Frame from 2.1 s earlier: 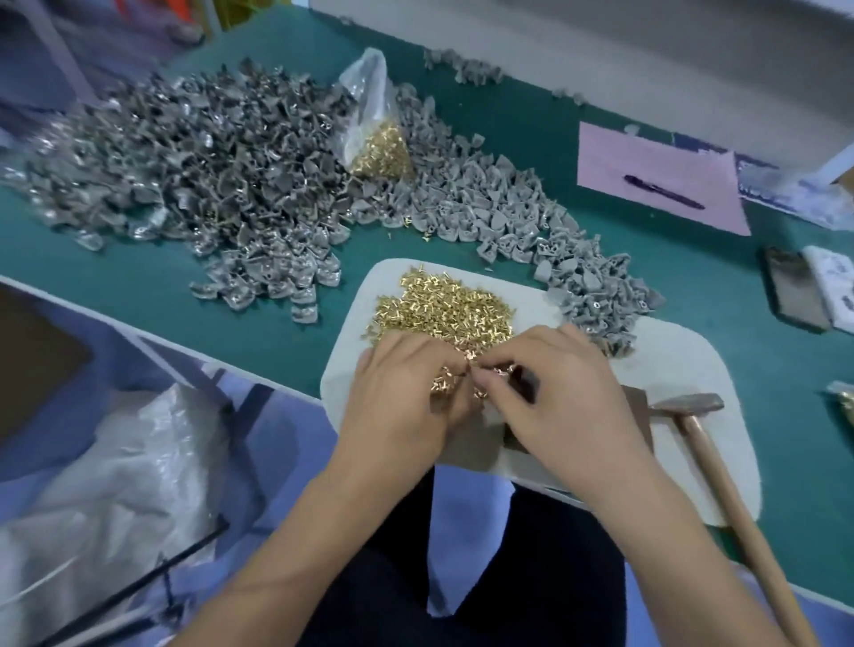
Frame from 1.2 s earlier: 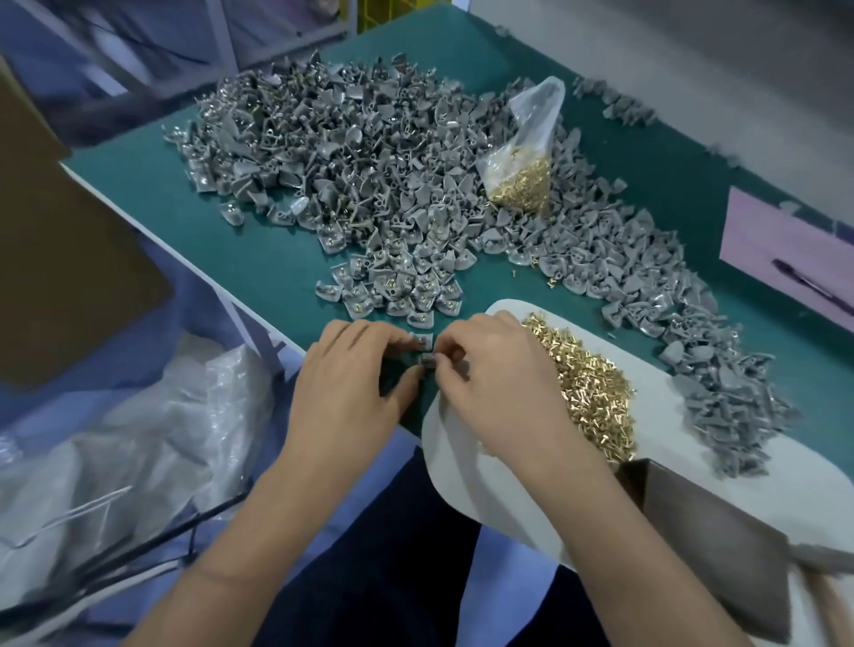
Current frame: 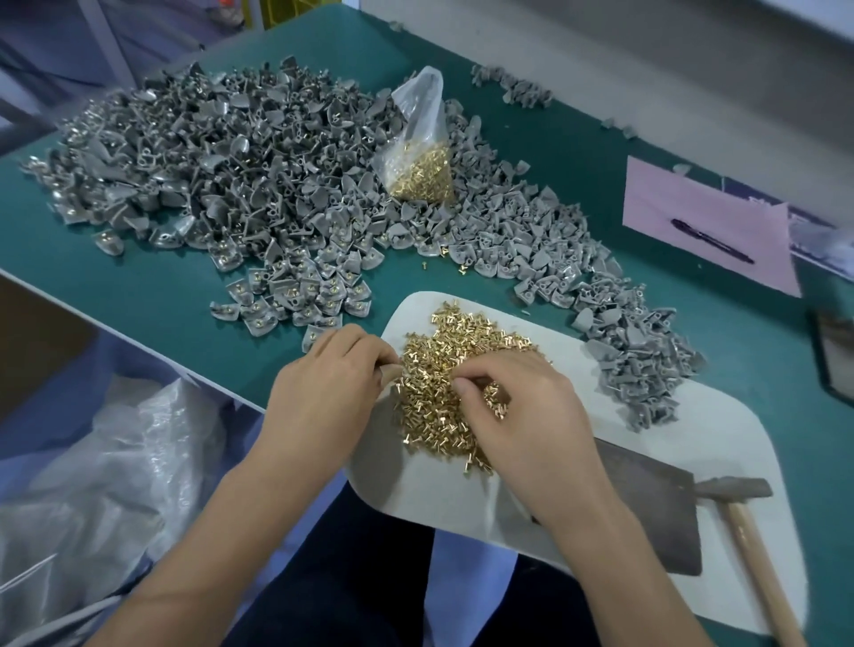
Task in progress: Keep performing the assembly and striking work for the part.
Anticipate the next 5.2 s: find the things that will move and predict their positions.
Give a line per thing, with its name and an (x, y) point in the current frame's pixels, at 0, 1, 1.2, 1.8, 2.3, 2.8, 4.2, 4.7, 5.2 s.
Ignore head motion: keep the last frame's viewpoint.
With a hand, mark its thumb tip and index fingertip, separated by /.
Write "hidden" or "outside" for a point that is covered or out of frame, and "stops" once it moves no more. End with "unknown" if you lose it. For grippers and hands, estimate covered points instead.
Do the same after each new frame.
hammer with wooden handle: (750, 547) (750, 547) (750, 547) (750, 547) (750, 547) (750, 547) (816, 526) (820, 528) (733, 525)
small grey plastic part: hidden hidden hidden (672, 419) (653, 498) (638, 495) (649, 498) (648, 499) (635, 493)
small brass rivet: (455, 379) (724, 471) (742, 487) (741, 495) (697, 501) (647, 492) stops
left hand: (401, 364)/(396, 361) (735, 455)/(703, 484) (695, 415)/(680, 437) (671, 411)/(675, 403) (634, 492)/(650, 473) (621, 497)/(633, 481) (631, 490)/(628, 486) (630, 491)/(626, 487) (624, 485)/(624, 477)
right hand: (465, 381)/(455, 380) (740, 477)/(734, 474) (760, 498)/(749, 496) (749, 503)/(746, 487) (708, 501)/(702, 499) (661, 477)/(637, 477) (823, 545)/(795, 562) outside/(774, 547) (753, 563)/(721, 563)

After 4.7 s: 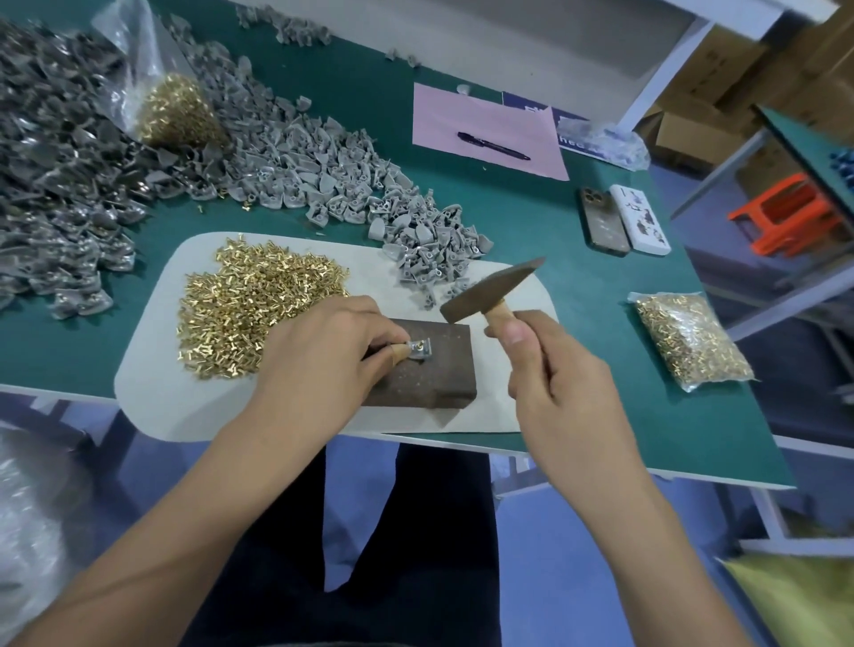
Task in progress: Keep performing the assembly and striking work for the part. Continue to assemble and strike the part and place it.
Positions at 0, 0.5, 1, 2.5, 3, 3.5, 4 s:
hammer with wooden handle: (498, 310) (459, 337) (463, 331) (520, 344) (535, 386) stops
small grey plastic part: (420, 350) (412, 349) (419, 349) (410, 338) (210, 337) (99, 335) (83, 317)
left hand: (406, 349)/(403, 346) (403, 346)/(402, 340) (403, 346)/(401, 341) (393, 344)/(393, 339) (221, 351)/(207, 341) (96, 335)/(79, 332) (66, 330)/(55, 330)
right hand: (515, 327)/(487, 342) (466, 356)/(467, 373) (472, 339)/(468, 355) (532, 353)/(531, 343) (227, 337)/(215, 333) (111, 325)/(104, 320) (114, 303)/(128, 290)

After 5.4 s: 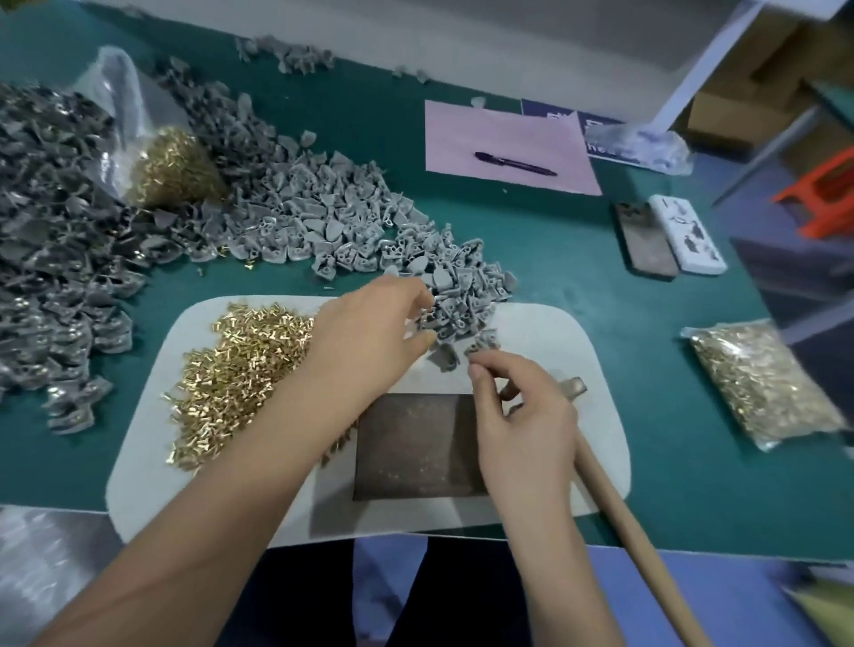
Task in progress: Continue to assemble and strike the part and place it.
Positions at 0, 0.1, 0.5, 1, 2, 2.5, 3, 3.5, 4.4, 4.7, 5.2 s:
hammer with wooden handle: (599, 483) (599, 483) (599, 483) (599, 483) (599, 483) (599, 483) (564, 427) (503, 426) (512, 418) (489, 429) (482, 436)
small grey plastic part: (444, 356) (444, 356) (468, 341) (451, 401) (426, 430) stops
small brass rivet: (470, 358) (473, 357) (489, 366) (489, 398) (429, 424) (428, 422) (436, 427) stops
left hand: (435, 328)/(432, 300) (441, 336)/(447, 311) (467, 341)/(476, 332) (448, 406)/(441, 408) (417, 430)/(419, 421) (417, 433)/(420, 426) (418, 430)/(420, 427) (419, 431)/(424, 422) (418, 431)/(420, 427) (420, 430)/(421, 423) (416, 431)/(421, 415)
right hand: (479, 371)/(471, 359) (481, 369)/(474, 357) (497, 380)/(493, 365) (497, 410)/(492, 400) (437, 428)/(429, 432) (440, 426)/(434, 437) (557, 443)/(583, 425) (512, 444)/(495, 434) (529, 433)/(503, 408) (508, 445)/(489, 409) (492, 453)/(479, 416)

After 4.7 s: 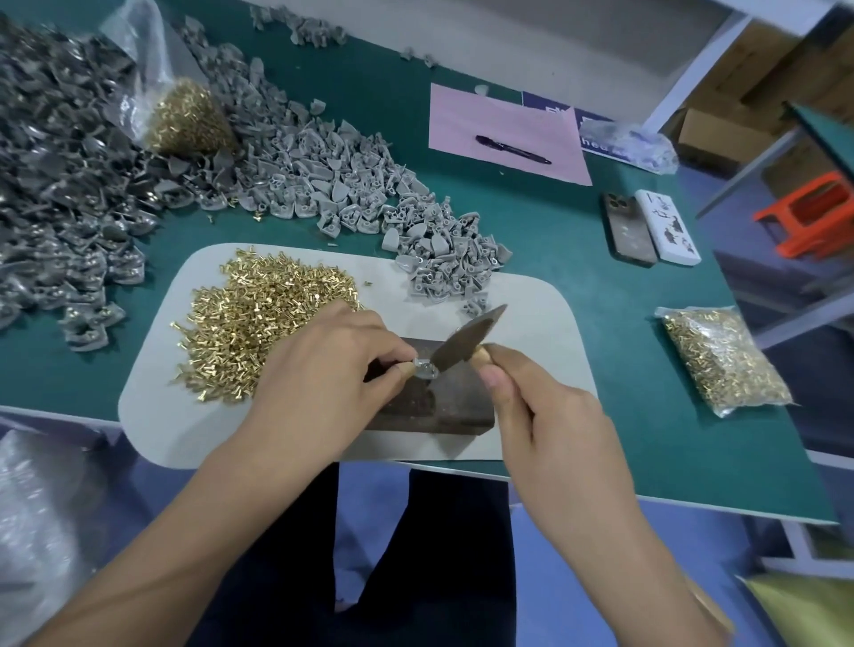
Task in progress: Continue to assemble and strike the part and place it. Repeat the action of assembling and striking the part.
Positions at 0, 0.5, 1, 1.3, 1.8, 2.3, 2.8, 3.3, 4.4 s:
hammer with wooden handle: (479, 352) (471, 359) (533, 334) (487, 348) (493, 350) (478, 362) (540, 376) (588, 457) (588, 457)
small grey plastic part: (424, 370) (422, 369) (424, 368) (425, 369) (424, 367) (423, 369) (447, 375) (273, 347) hidden
small brass rivet: (426, 368) (426, 367) (425, 367) (425, 367) (424, 364) (435, 368) (448, 372) hidden hidden
left hand: (414, 366)/(415, 360) (411, 367)/(416, 354) (410, 361)/(417, 355) (415, 358)/(418, 350) (414, 360)/(417, 351) (408, 363)/(411, 359) (423, 373)/(432, 367) (265, 364)/(271, 348) (168, 339)/(161, 328)
right hand: (495, 366)/(479, 345) (481, 373)/(470, 350) (550, 349)/(520, 344) (497, 363)/(485, 345) (498, 367)/(487, 363) (488, 373)/(478, 355) (543, 392)/(546, 371) (290, 345)/(287, 339) (228, 343)/(229, 339)

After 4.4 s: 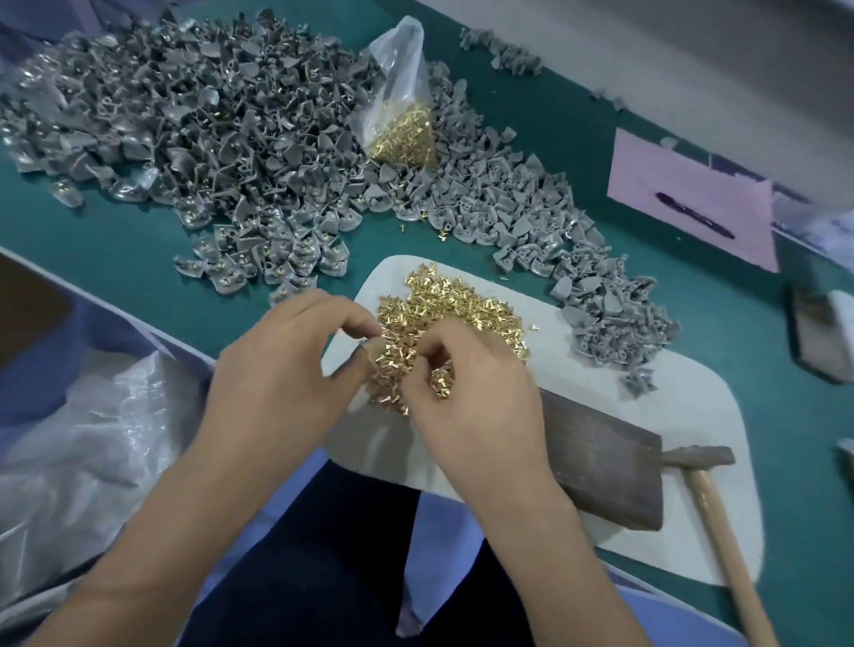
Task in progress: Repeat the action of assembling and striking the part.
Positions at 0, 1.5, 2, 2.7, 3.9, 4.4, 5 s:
hammer with wooden handle: (715, 520) (715, 520) (715, 520) (715, 520) (724, 496) (793, 471) (679, 485)
small grey plastic part: hidden (630, 342) (593, 445) (603, 462) (606, 463) (605, 458) (596, 452)
small brass rivet: hidden (668, 415) (641, 435) (599, 454) (607, 461) (606, 455) hidden
left hand: (373, 347)/(373, 336) (623, 335)/(632, 335) (588, 429)/(596, 433) (602, 460)/(599, 451) (591, 458)/(597, 456) (589, 449)/(593, 442) (587, 448)/(594, 439)
right hand: (421, 365)/(424, 362) (670, 423)/(671, 422) (644, 441)/(644, 447) (611, 451)/(598, 451) (678, 450)/(678, 438) (827, 503)/(760, 493) (698, 511)/(679, 525)

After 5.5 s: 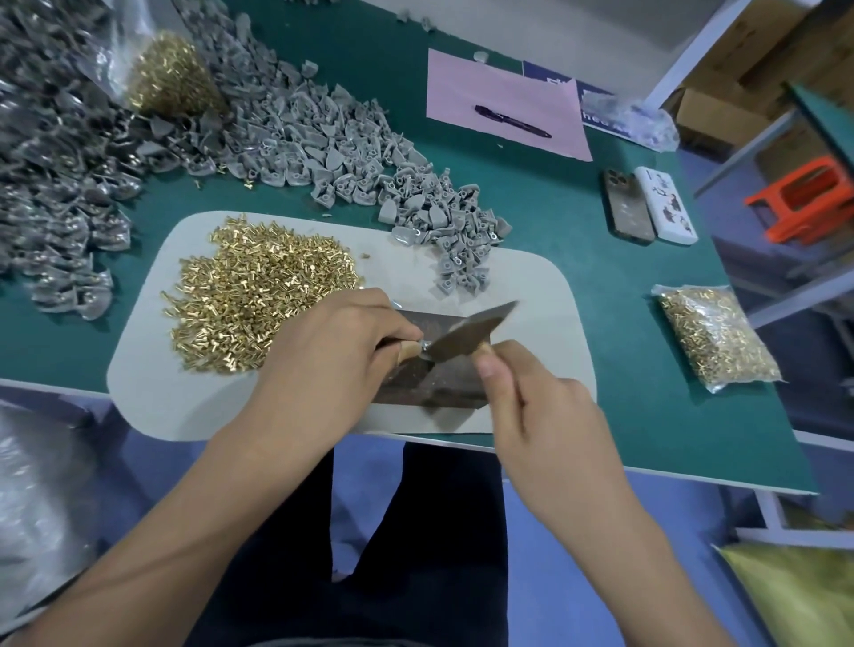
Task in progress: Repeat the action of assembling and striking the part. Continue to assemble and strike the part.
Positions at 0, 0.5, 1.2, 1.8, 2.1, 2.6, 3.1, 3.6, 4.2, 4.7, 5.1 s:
hammer with wooden handle: (480, 345) (525, 312) (550, 298) (552, 355) (613, 440) stops
small grey plastic part: (426, 350) (432, 351) (432, 351) (433, 351) (371, 334) (151, 312) (91, 271) hidden hidden hidden hidden
small grey plastic part: hidden hidden hidden hidden hidden hidden hidden hidden (393, 300) (440, 244) (435, 316)
small brass rivet: hidden hidden hidden hidden hidden hidden hidden hidden (467, 279) (477, 287) (481, 313)
left hand: (416, 346)/(421, 339) (419, 340)/(425, 335) (422, 344)/(424, 335) (421, 341)/(424, 335) (352, 347)/(354, 337) (144, 327)/(144, 320) (82, 287)/(74, 287) (110, 284)/(105, 275) (382, 298)/(417, 295) (440, 243)/(440, 250) (415, 326)/(422, 309)
right hand: (493, 348)/(488, 373) (537, 328)/(523, 361) (552, 315)/(535, 349) (553, 369)/(555, 350) (449, 321)/(451, 311) (161, 306)/(147, 305) (165, 273)/(170, 276) (149, 271)/(168, 278) (477, 287)/(472, 276) (480, 296)/(481, 286) (487, 326)/(485, 307)

